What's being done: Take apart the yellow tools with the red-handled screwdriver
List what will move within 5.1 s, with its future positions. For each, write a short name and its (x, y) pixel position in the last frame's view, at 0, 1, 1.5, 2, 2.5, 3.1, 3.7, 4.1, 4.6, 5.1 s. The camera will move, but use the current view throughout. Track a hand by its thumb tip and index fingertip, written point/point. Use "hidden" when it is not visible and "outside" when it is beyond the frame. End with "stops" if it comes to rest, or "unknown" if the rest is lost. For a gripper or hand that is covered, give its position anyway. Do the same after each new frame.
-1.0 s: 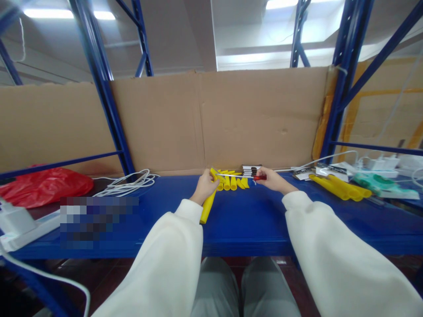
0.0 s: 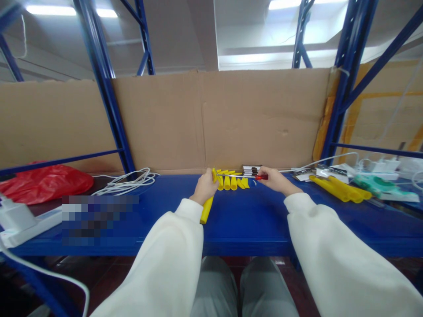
red-handled screwdriver: (251, 177) (253, 177) (254, 179) (255, 183) stops
left hand: (215, 181)/(214, 176) (217, 183)/(217, 177) (219, 183)/(219, 176) (225, 189)/(222, 180) (223, 189)/(223, 180) stops
right hand: (258, 179)/(260, 178) (260, 179)/(257, 180) (261, 182)/(260, 185) (262, 186)/(263, 187) (263, 188)/(261, 189) stops

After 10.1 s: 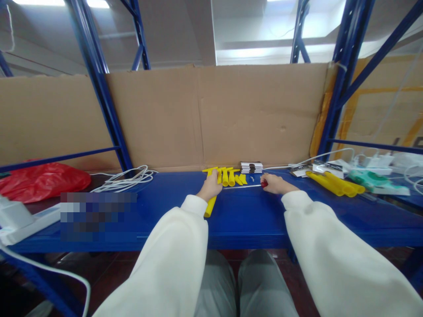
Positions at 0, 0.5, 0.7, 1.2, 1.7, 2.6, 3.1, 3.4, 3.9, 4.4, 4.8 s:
yellow T-shaped scraper handle: (214, 195) (214, 196) (214, 196) (215, 196) (215, 196) (215, 195) (215, 195) (215, 195) (215, 195) (220, 192) (237, 187)
left hand: (220, 184)/(220, 177) (219, 184)/(221, 177) (219, 185)/(220, 177) (220, 184)/(222, 176) (220, 183)/(222, 176) (218, 182)/(220, 174) (221, 182)/(221, 174) (222, 181)/(222, 173) (223, 180)/(221, 172) (231, 180)/(227, 173) (243, 175)/(245, 169)
right hand: (267, 188)/(261, 186) (265, 188)/(260, 187) (265, 187)/(258, 187) (244, 176)/(239, 177) (225, 173)/(222, 175) (237, 171)/(233, 173) (265, 181)/(263, 183) (264, 181)/(263, 183) (265, 179)/(261, 181) (252, 173)/(249, 175) (253, 169)/(251, 172)

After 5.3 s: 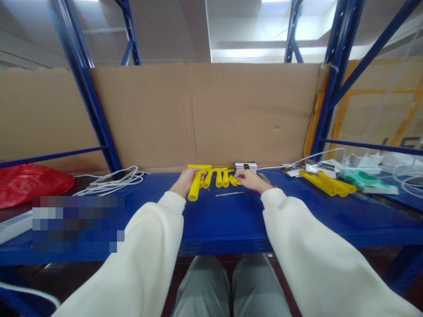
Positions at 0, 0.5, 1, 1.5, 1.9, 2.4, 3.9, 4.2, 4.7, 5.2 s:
yellow T-shaped scraper handle: (196, 183) (195, 190) (197, 190) (197, 190) (198, 191) (196, 189) (188, 187) stops
left hand: (200, 171)/(203, 167) (198, 175)/(198, 169) (201, 175)/(201, 168) (201, 175)/(201, 168) (206, 176)/(204, 169) (209, 173)/(207, 165) (209, 181)/(218, 177) stops
right hand: (238, 178)/(233, 180) (215, 190)/(208, 193) (221, 191)/(217, 195) unknown

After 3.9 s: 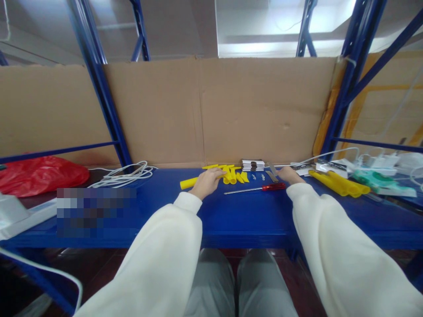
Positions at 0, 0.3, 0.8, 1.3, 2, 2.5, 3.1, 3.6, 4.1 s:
small yellow clamp plate: hidden hidden hidden hidden hidden hidden hidden (240, 178) (250, 163)
left hand: (217, 177)/(226, 173) (217, 177)/(226, 173) (217, 177)/(225, 173) (217, 177)/(225, 173) (218, 177)/(226, 175) (221, 180)/(233, 177) (224, 181)/(236, 178) (222, 180)/(232, 174) (219, 177)/(226, 172)

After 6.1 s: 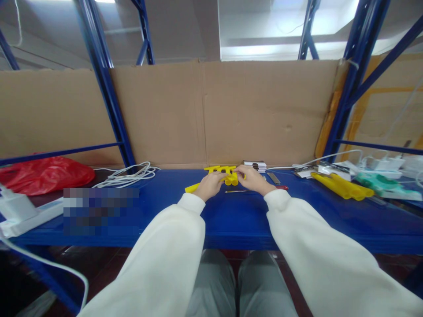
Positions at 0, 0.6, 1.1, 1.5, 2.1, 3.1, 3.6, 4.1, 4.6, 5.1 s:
yellow T-shaped scraper handle: (198, 187) (223, 179) (236, 170) (238, 168) (201, 162) (204, 170) (205, 173) stops
yellow scraper with metal blade: (348, 184) (348, 184) (348, 184) (348, 184) (348, 184) (348, 184) (348, 184) (348, 184) (347, 181) (321, 161)
left hand: (221, 181)/(228, 176) (222, 182)/(225, 172) (225, 181)/(226, 172) (224, 178)/(225, 169) (198, 167)/(195, 165) unknown
right hand: (237, 175)/(230, 173) (236, 176)/(232, 176) (256, 165)/(252, 161) (259, 162)/(257, 158) (259, 165)/(255, 165) (259, 167)/(255, 167) (283, 173)/(279, 170) unknown

